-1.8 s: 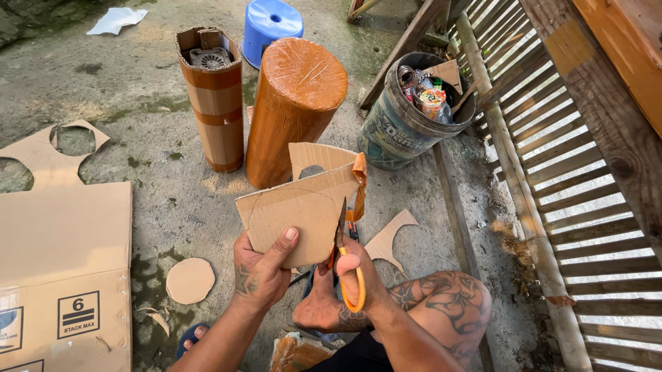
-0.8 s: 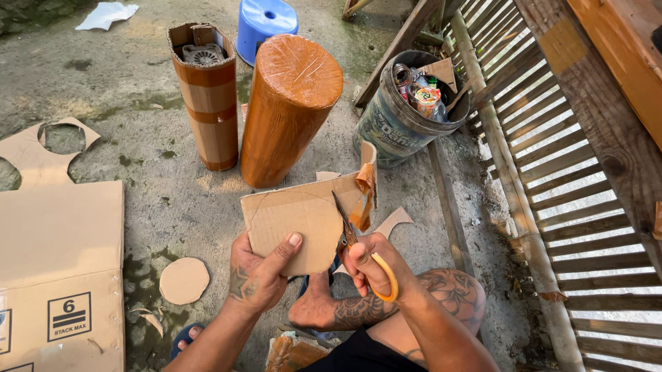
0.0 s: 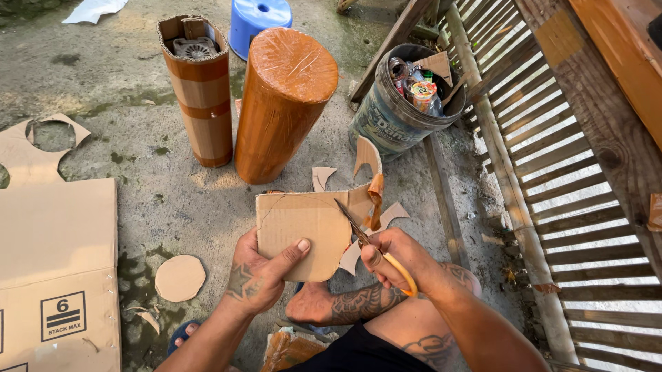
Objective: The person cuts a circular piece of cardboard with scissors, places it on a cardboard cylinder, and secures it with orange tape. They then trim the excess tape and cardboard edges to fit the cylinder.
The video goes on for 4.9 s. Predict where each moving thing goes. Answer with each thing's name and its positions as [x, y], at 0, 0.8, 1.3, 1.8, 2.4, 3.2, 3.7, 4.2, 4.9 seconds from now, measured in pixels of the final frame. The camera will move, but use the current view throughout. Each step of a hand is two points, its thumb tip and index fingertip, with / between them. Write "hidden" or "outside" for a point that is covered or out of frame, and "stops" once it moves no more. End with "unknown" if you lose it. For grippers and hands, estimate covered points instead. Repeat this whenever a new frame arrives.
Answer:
round cardboard cutout: [304, 231] [320, 248] [327, 261] [331, 271] [328, 271] [277, 212] [286, 215] [285, 215] [296, 219]
yellow-handled scissors: [367, 242] [377, 255] [380, 269] [381, 277] [387, 249] [339, 234] [332, 240] [339, 238] [354, 240]
left hand: [303, 245]/[301, 225] [318, 257]/[320, 236] [331, 270]/[334, 253] [331, 282]/[334, 265] [326, 270]/[331, 245] [281, 219]/[272, 203] [290, 223]/[281, 206] [290, 224]/[283, 206] [303, 230]/[301, 211]
right hand: [362, 249]/[376, 271] [363, 263]/[384, 280] [362, 274]/[381, 283] [361, 278]/[380, 287] [356, 263]/[380, 265] [340, 238]/[323, 243] [333, 244]/[314, 243] [337, 244]/[335, 261] [342, 247]/[353, 261]

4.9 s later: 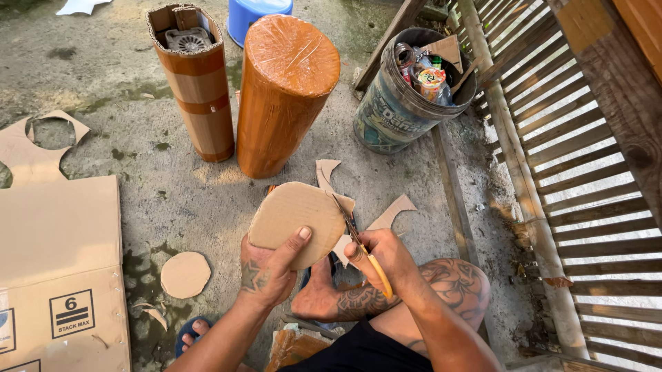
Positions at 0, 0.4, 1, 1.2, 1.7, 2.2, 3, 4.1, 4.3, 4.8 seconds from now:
round cardboard cutout: [297, 222] [308, 232] [317, 241] [317, 242] [316, 245] [334, 265] [334, 269] [346, 290] [347, 291] [306, 240]
yellow-handled scissors: [358, 242] [367, 245] [380, 249] [382, 251] [399, 242] [387, 263] [387, 267] [396, 281] [396, 280] [385, 220]
left hand: [304, 234]/[302, 213] [314, 243]/[313, 224] [322, 253]/[323, 232] [321, 253]/[323, 231] [320, 257]/[325, 234] [338, 281]/[343, 261] [338, 286]/[343, 268] [350, 304]/[349, 295] [352, 304]/[351, 293] [307, 253]/[300, 215]
right hand: [345, 250]/[357, 262] [349, 248]/[363, 263] [359, 253]/[373, 267] [360, 257]/[382, 268] [377, 251]/[392, 252] [366, 302]/[384, 248] [368, 302]/[401, 266] [404, 300]/[416, 282] [401, 299]/[419, 282] [374, 243]/[395, 228]

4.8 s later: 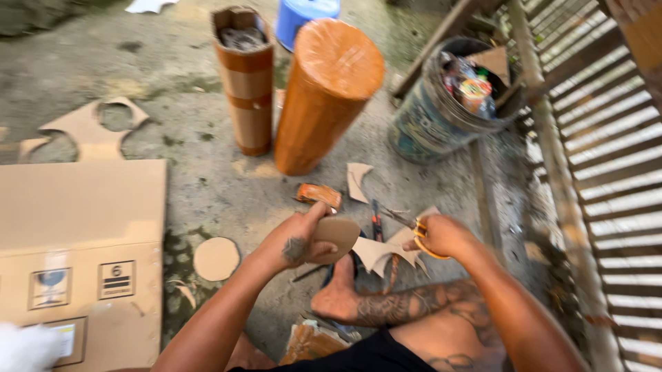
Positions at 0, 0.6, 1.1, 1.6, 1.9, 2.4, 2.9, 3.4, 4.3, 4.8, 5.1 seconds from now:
round cardboard cutout: [334, 238] [173, 198] [155, 191] [123, 259] [184, 274] [260, 292] [260, 274] [266, 298] [302, 225] [302, 231] [308, 238]
yellow-handled scissors: [414, 227] hidden hidden hidden hidden hidden hidden hidden hidden [382, 217] [382, 217]
cardboard tube with orange tape bands: [246, 85] [246, 85] [230, 90] [136, 109] [200, 238] [275, 224] [299, 208] [305, 242] [304, 203] [273, 224] [276, 227]
left hand: [334, 250]/[331, 213] [140, 171]/[144, 165] [110, 141]/[132, 143] [78, 163]/[111, 146] [91, 232]/[80, 192] [280, 256]/[236, 213] [289, 239]/[245, 182] [291, 273]/[256, 214] [271, 249]/[284, 246] [290, 273]/[261, 217] [288, 269]/[271, 227]
right hand: [400, 249]/[423, 237] [288, 157]/[300, 144] [200, 39]/[215, 24] [412, 15]/[387, 24] [323, 141]/[297, 152] [284, 172]/[270, 187] [300, 160]/[286, 173] [272, 185]/[269, 204] [332, 250]/[333, 199] [321, 278]/[325, 226] [330, 284]/[337, 236]

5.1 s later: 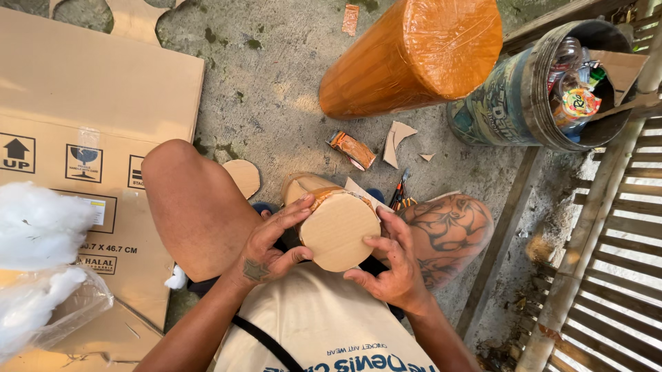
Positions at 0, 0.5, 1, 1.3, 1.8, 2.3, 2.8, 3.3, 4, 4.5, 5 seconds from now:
round cardboard cutout: [340, 231] [344, 232] [434, 209] [367, 223] [334, 223] stops
cardboard tube with orange tape bands: [308, 193] [310, 197] [332, 218] [318, 217] [312, 188] [314, 189] [311, 188] [321, 186] stops
left hand: [313, 255]/[308, 211] [300, 225]/[308, 203] [305, 251]/[298, 194] [313, 279]/[302, 198] [305, 236]/[296, 193] [315, 266]/[308, 211] [315, 265]/[302, 213] [312, 264]/[309, 204] [316, 265]/[320, 193] [307, 259]/[320, 190] [301, 237]/[315, 191]
right hand: [347, 278]/[368, 240] [346, 276]/[371, 235] [413, 250]/[447, 221] [341, 263]/[389, 236] [342, 265]/[367, 227] [350, 259]/[370, 219] [353, 258]/[367, 217] [350, 262]/[369, 233] [349, 266]/[370, 214] [350, 265]/[372, 210] [352, 265]/[374, 225]

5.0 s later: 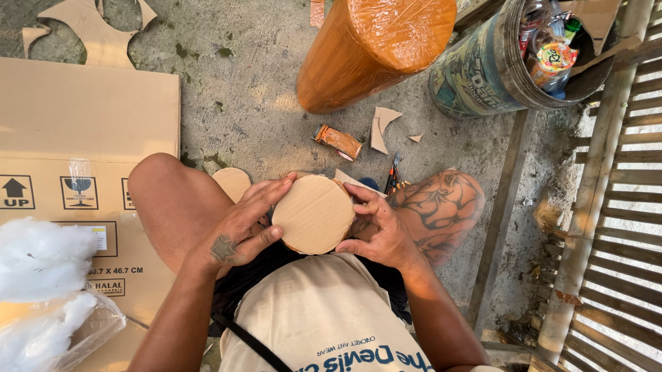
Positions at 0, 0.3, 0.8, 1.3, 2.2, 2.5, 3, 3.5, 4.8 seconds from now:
cardboard tube with orange tape bands: [295, 177] [297, 178] hidden hidden [293, 180] [278, 218] [282, 228] [286, 239] [275, 218]
left hand: [282, 231]/[289, 183] [291, 253]/[290, 186] [294, 248]/[287, 180] [289, 239]/[285, 176] [291, 245]/[281, 178] [284, 237]/[284, 181] [291, 250]/[283, 187] [282, 228]/[288, 192] [290, 257]/[282, 187]
right hand: [341, 253]/[355, 210] [341, 249]/[359, 214] [343, 242]/[349, 199] [348, 239]/[350, 202] [349, 241]/[352, 215] [341, 252]/[347, 194] [334, 254]/[350, 201] [333, 254]/[353, 196] [332, 257]/[344, 211]

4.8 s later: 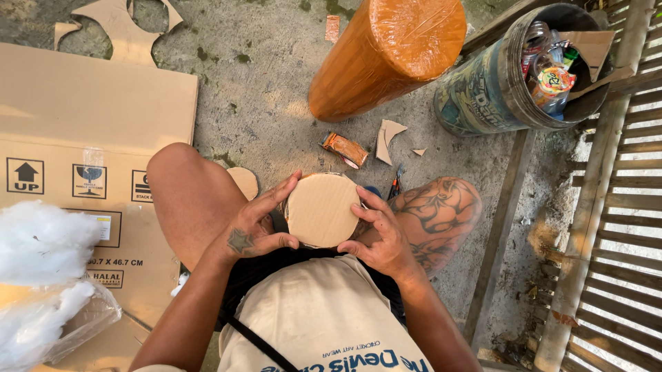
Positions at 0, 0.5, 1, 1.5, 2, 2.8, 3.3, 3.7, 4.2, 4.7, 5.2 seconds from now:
left hand: [298, 248]/[296, 179] [288, 208]/[295, 187] [303, 235]/[293, 188] [291, 212]/[297, 185] [306, 246]/[299, 181] [303, 232]/[301, 181] [301, 234]/[301, 179] [304, 252]/[300, 175] [300, 255]/[302, 175] stops

